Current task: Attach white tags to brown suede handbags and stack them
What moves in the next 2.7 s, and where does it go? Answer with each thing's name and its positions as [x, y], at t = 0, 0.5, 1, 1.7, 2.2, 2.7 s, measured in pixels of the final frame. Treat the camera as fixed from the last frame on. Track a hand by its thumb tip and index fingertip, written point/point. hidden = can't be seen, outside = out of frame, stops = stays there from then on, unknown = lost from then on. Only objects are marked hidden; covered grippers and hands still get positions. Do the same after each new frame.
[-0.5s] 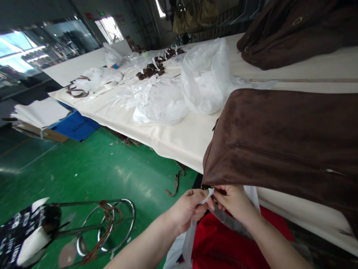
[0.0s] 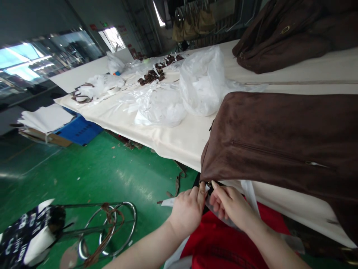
brown suede handbag: [282, 146] [288, 146] [289, 146] [295, 147] [292, 149] [291, 148]
white wrapping strip: [171, 203] [173, 203] [207, 192] [208, 197] [199, 216] [200, 230]
left hand: [198, 199]/[203, 183] [200, 200]/[206, 188] [206, 195]/[205, 203] [210, 198]/[206, 206] [203, 200]/[210, 225] [173, 188]/[181, 198]
right hand: [212, 182]/[212, 204] [204, 191]/[215, 204] [206, 195]/[206, 206] [210, 195]/[211, 208] [206, 193]/[199, 195] [207, 190]/[210, 193]

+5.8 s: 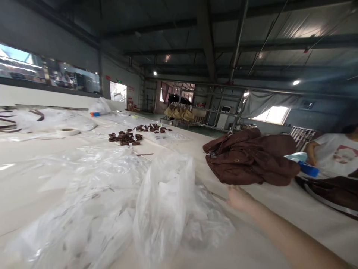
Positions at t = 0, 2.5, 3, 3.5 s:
brown suede handbag: hidden [278, 172] [290, 252] hidden
right hand: [229, 202]/[228, 193] [282, 176]/[280, 172] unknown

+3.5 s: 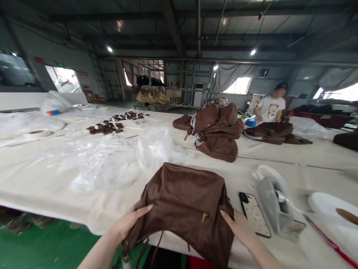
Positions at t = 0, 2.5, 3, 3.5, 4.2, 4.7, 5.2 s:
brown suede handbag: [185, 205] [194, 201] stops
clear plastic bag of white tags: [106, 172] [106, 170] [113, 185] [113, 186] [119, 183] stops
left hand: [152, 204]/[155, 198] [124, 174]/[124, 169] [135, 191]/[137, 191] [138, 169]/[139, 170] [245, 190]/[244, 183] [200, 191]/[198, 193] [197, 211]/[193, 215]

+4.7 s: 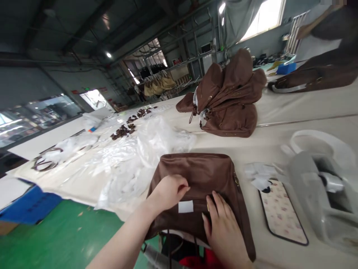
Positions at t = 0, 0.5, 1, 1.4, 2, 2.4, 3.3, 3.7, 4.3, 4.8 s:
small white tag: [186, 207] [189, 210] [187, 215] [193, 215] [196, 209] [198, 208] [200, 208] [200, 209] [197, 204] [186, 200]
left hand: [189, 188]/[188, 191] [188, 211]/[185, 215] [185, 217]/[186, 220] [191, 217]/[191, 220] [194, 216]/[200, 217] [194, 213]/[200, 221] [197, 207]/[201, 209] [195, 209]/[199, 211] [188, 205]/[191, 209] [179, 199]/[181, 205]
right hand: [206, 215]/[207, 197] [207, 212]/[213, 204] [209, 209]/[210, 212] [203, 213]/[203, 215] [201, 216]/[201, 217] [202, 217]/[200, 218] [203, 208]/[202, 214] [199, 205]/[202, 210] [197, 199]/[201, 210] [183, 200]/[185, 211]

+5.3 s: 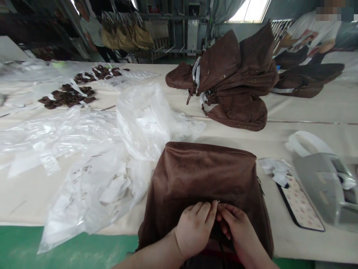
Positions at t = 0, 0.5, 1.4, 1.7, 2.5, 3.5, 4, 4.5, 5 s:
small white tag: [217, 203] [219, 206] [216, 220] [216, 213] [218, 218] [219, 227] [220, 229] [221, 229] [225, 241]
left hand: [212, 218]/[216, 203] [212, 215]/[217, 207] [220, 224]/[214, 227] [218, 221]/[216, 221] [214, 223]/[218, 222] [220, 230]/[220, 229] [217, 233]/[221, 231] [219, 236]/[221, 234] [220, 252]/[228, 244]
right hand: [217, 205]/[217, 216] [218, 208]/[217, 218] outside outside outside [219, 229]/[215, 233] [225, 236]/[223, 238] [226, 236]/[221, 236] [226, 235]/[222, 240]

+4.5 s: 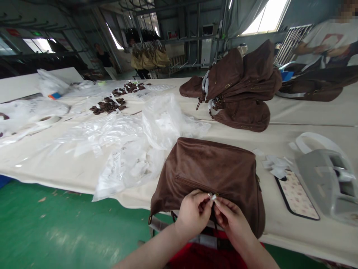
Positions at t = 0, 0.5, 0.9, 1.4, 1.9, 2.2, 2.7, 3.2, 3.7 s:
brown suede handbag: [210, 183] [210, 183] [213, 181] [212, 181] [212, 181] [213, 182] [211, 181] [214, 182] [212, 172]
small white tag: [213, 198] [215, 205] [226, 200] [227, 191] hidden hidden hidden hidden hidden
left hand: [211, 202]/[213, 203] [210, 210]/[217, 206] [222, 189]/[219, 189] [223, 191]/[221, 192] [225, 186]/[224, 184] [229, 197]/[233, 179] unknown
right hand: [216, 201]/[214, 205] [216, 200]/[215, 208] [229, 204]/[226, 205] [231, 191]/[232, 201] [230, 198]/[233, 204] [231, 200]/[233, 204] [222, 195]/[216, 191] [233, 193]/[227, 196] [266, 162]/[260, 160]

